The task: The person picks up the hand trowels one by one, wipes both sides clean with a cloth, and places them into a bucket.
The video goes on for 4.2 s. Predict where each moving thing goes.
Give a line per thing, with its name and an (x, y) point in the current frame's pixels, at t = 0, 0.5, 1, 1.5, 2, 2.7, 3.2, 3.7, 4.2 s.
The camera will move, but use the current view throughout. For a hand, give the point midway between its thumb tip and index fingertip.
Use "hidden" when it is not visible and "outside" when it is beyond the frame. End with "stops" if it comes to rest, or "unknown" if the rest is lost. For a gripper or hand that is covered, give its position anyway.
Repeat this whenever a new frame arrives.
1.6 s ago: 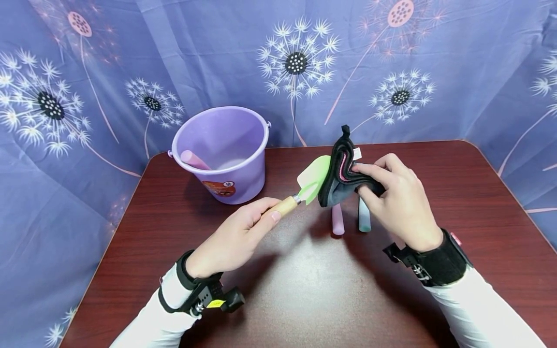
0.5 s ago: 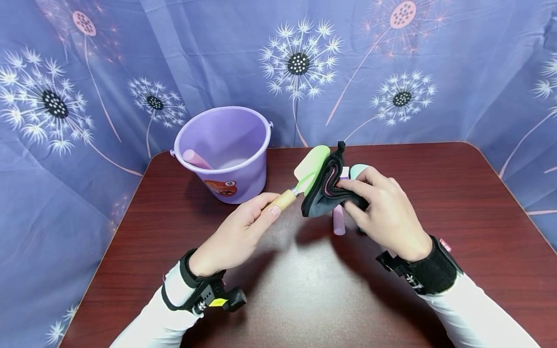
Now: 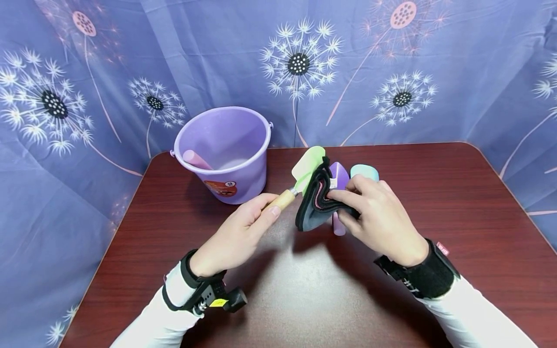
green trowel with wooden handle: (297, 189) (296, 189) (296, 191) (295, 197) (302, 201) (290, 206) (265, 198) (226, 153) (214, 138)
folded gray and pink cloth: (319, 197) (317, 203) (320, 204) (320, 201) (329, 191) (339, 179) (343, 173) (349, 175) (349, 178)
left hand: (288, 206) (289, 208) (288, 211) (290, 214) (291, 219) (276, 224) (250, 214) (211, 171) (197, 148)
right hand: (338, 203) (337, 205) (338, 203) (340, 198) (350, 187) (363, 177) (370, 176) (377, 181) (378, 187)

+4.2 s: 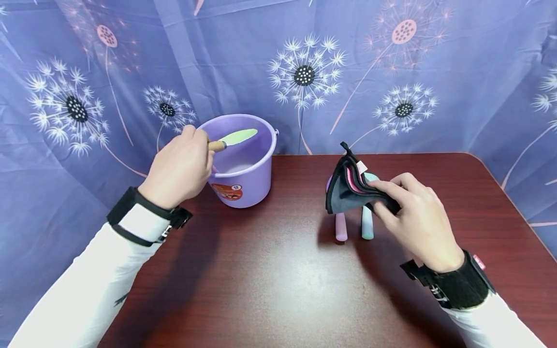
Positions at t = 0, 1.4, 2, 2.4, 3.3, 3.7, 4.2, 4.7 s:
green trowel with wooden handle: (224, 143) (239, 154) hidden hidden hidden hidden hidden hidden
purple trowel with pink handle: (340, 216) (340, 216) (340, 216) (340, 216) (341, 201) (336, 201) (321, 190) (310, 182)
folded gray and pink cloth: (352, 184) (355, 186) (363, 179) (368, 177) (371, 175) (370, 176) (369, 177) (355, 181)
left hand: (208, 152) (238, 152) (284, 176) (303, 194) (346, 214) (336, 211) (320, 206) (303, 201)
right hand: (379, 192) (383, 196) (384, 189) (389, 186) (391, 184) (390, 185) (389, 186) (381, 191)

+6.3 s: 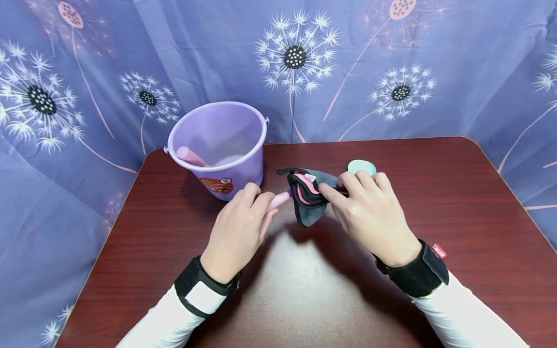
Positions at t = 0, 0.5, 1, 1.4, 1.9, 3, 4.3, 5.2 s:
folded gray and pink cloth: (311, 193) (326, 176) (334, 167) (328, 170) (314, 185) (316, 186) (332, 167) (312, 192)
right hand: (333, 188) (349, 177) (358, 173) (351, 180) (338, 187) (338, 183) (353, 178) (333, 201)

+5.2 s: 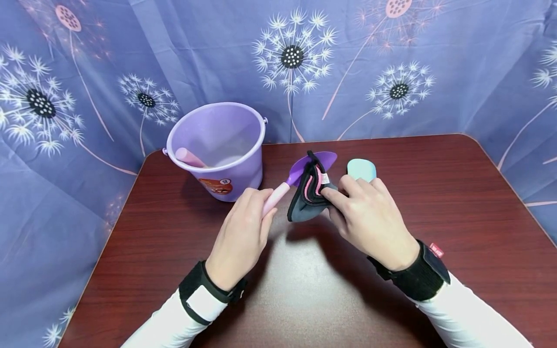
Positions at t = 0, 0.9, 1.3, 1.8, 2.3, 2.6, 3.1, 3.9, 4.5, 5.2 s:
purple trowel with pink handle: (290, 183) (294, 186) (293, 187) (293, 186) (294, 188) (297, 190) (296, 194) (292, 188) stops
folded gray and pink cloth: (311, 191) (309, 196) (321, 188) (329, 179) (325, 182) (318, 191) (312, 198) (314, 195) (325, 184) (333, 178)
left hand: (276, 201) (281, 203) (280, 204) (280, 205) (281, 205) (283, 207) (286, 208) (279, 205) stops
right hand: (331, 200) (327, 203) (339, 192) (347, 184) (342, 186) (335, 193) (330, 197) (330, 192) (346, 179) (353, 175)

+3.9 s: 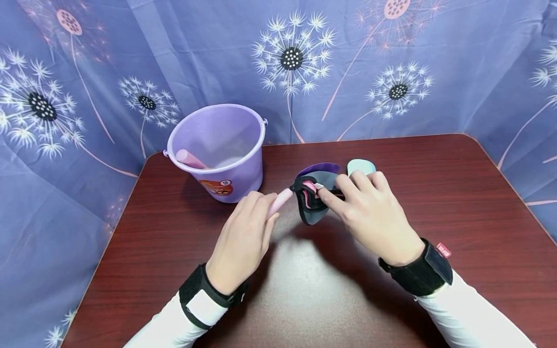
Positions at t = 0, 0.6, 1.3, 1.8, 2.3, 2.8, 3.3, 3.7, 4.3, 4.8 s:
purple trowel with pink handle: (292, 189) (290, 186) (290, 186) (295, 190) (297, 192) (294, 194) (291, 193) (293, 189) (286, 185) (282, 183)
folded gray and pink cloth: (314, 195) (325, 185) (333, 179) (322, 187) (315, 195) (311, 198) (309, 201) (315, 194) (331, 178) (347, 160)
left hand: (280, 206) (277, 204) (276, 205) (282, 207) (284, 208) (284, 210) (282, 207) (279, 206) (273, 202) (268, 200)
right hand: (330, 192) (346, 179) (353, 175) (341, 189) (332, 195) (330, 197) (326, 197) (332, 188) (349, 174) (372, 162)

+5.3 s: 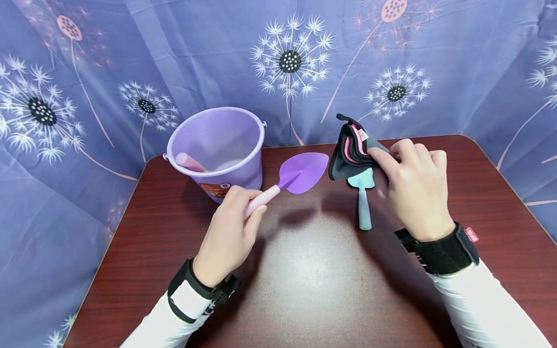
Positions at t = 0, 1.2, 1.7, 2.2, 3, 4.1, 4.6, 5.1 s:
purple trowel with pink handle: (281, 186) (293, 192) (295, 197) stops
folded gray and pink cloth: (352, 151) (330, 169) (316, 188) (322, 191) (341, 166) (332, 173) (326, 182) (319, 190)
left hand: (266, 203) (270, 216) (275, 215) (285, 216) (282, 211) (283, 210) (286, 215) (287, 219)
right hand: (381, 155) (355, 171) (338, 184) (342, 181) (363, 168) (351, 179) (345, 185) (338, 189)

